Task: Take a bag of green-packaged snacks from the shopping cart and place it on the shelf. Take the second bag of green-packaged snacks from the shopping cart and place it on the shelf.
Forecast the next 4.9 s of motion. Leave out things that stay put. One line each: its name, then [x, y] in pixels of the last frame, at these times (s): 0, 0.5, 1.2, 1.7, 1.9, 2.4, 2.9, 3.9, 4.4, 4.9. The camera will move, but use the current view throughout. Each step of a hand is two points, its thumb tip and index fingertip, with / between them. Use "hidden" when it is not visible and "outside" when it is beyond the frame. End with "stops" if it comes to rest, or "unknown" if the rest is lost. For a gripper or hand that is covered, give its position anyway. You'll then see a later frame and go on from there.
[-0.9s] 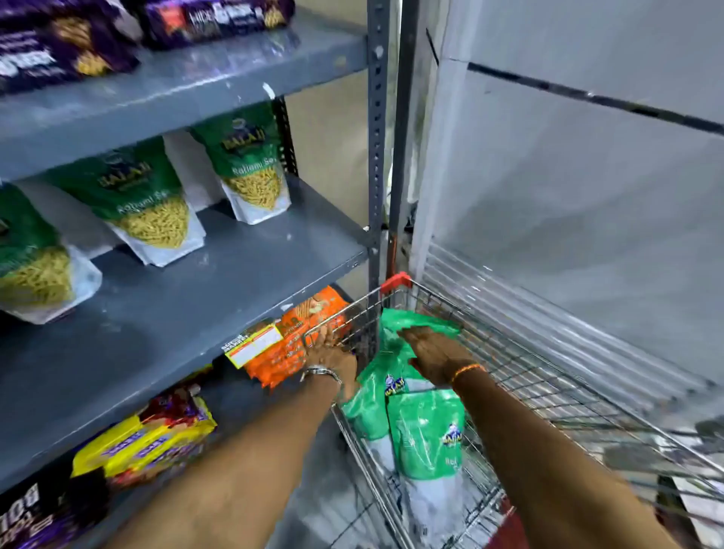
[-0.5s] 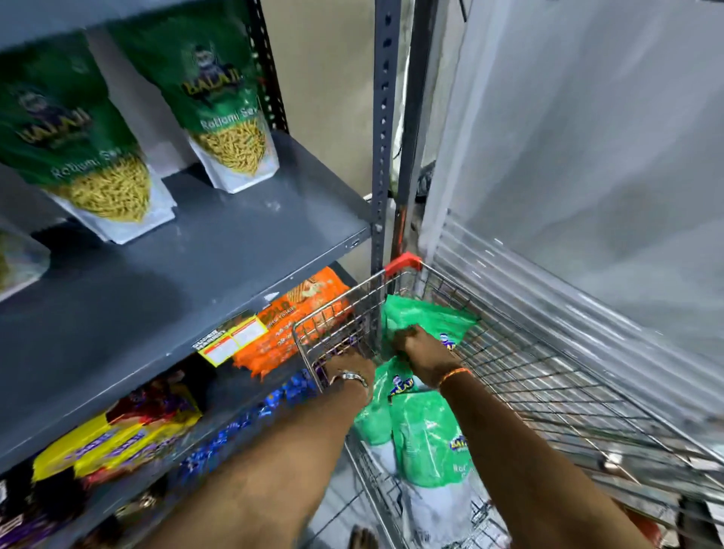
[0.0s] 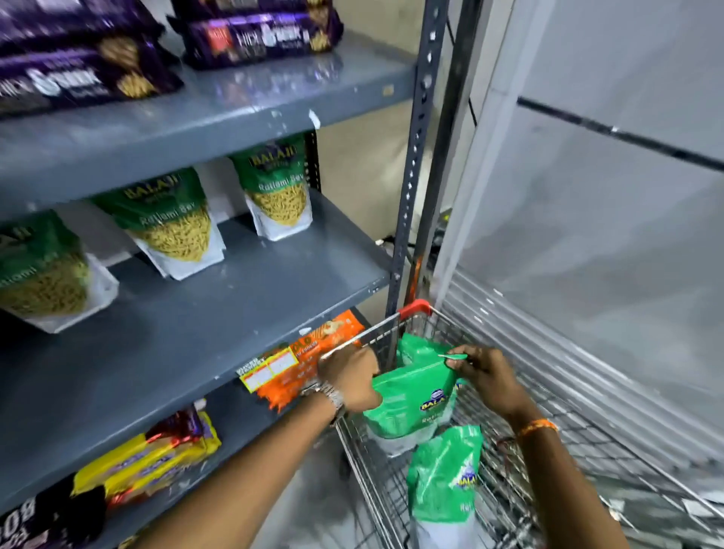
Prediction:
green Balaji snack bag: [412, 402] [312, 239] [299, 227] [303, 222] [295, 215] [306, 219] stops
green Balaji snack bag: [421, 350] [421, 350] [421, 350] [421, 350] [421, 350] [421, 350] [427, 383] [201, 284] [203, 277] [215, 279]
left hand: [368, 390]/[355, 381] [280, 211]/[272, 197] [279, 260]/[297, 273] [264, 226]/[301, 227] [247, 222]/[285, 221] [390, 343]/[392, 346] [400, 368]/[396, 373] [101, 261]/[102, 255] [135, 302]/[139, 296] [135, 284]/[187, 280]
right hand: [446, 359]/[442, 361] [377, 151]/[368, 170] [352, 214]/[330, 223] [325, 259]/[319, 255] [326, 265]/[319, 261] [447, 378]/[455, 378] [451, 382]/[452, 382] [240, 230]/[267, 243] [231, 288]/[234, 255] [232, 330]/[218, 298]

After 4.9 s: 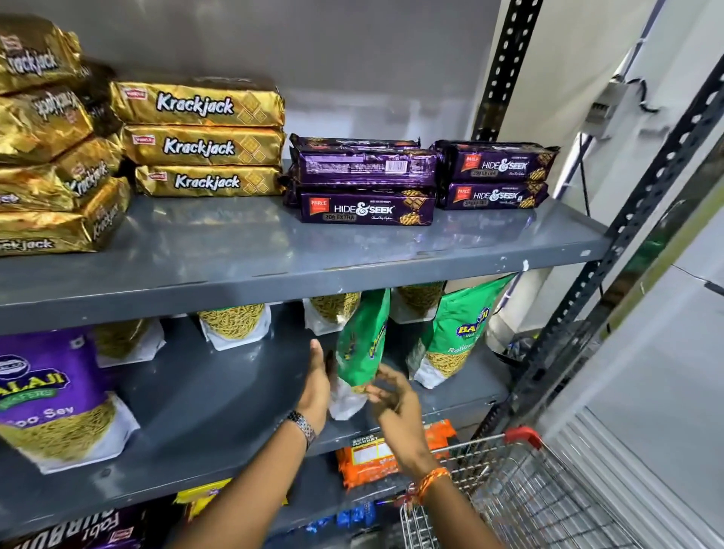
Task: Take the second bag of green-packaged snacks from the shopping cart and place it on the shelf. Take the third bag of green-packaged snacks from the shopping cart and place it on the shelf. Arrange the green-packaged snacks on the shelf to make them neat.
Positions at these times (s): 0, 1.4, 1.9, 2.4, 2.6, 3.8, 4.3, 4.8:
green Balaji snack bag: [361, 351] [342, 337] [342, 337] [342, 337] [342, 337] [342, 337] [366, 347] [368, 341]
green Balaji snack bag: hidden hidden outside [310, 456] [246, 412] [210, 378] [213, 372] [210, 369]

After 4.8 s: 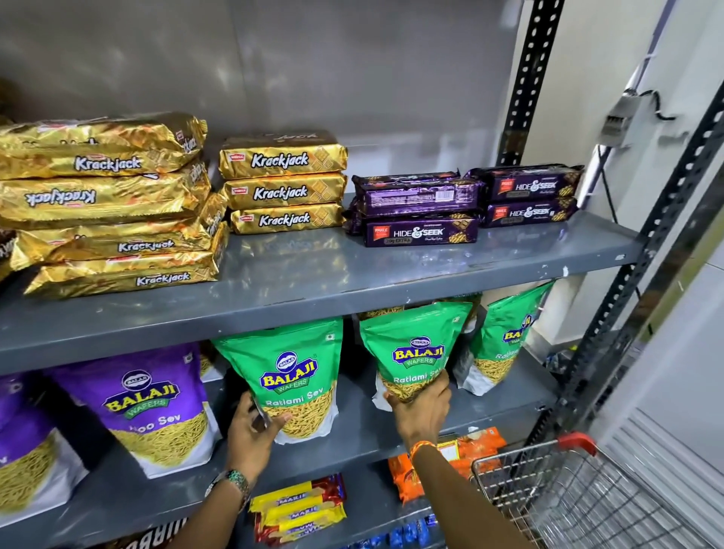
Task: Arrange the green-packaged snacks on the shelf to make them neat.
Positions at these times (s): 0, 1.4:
green Balaji snack bag: [415, 353] [400, 358]
left hand: [289, 420]/[272, 395] [332, 417]/[264, 409]
right hand: [384, 398]/[441, 375] [473, 372]/[520, 355]

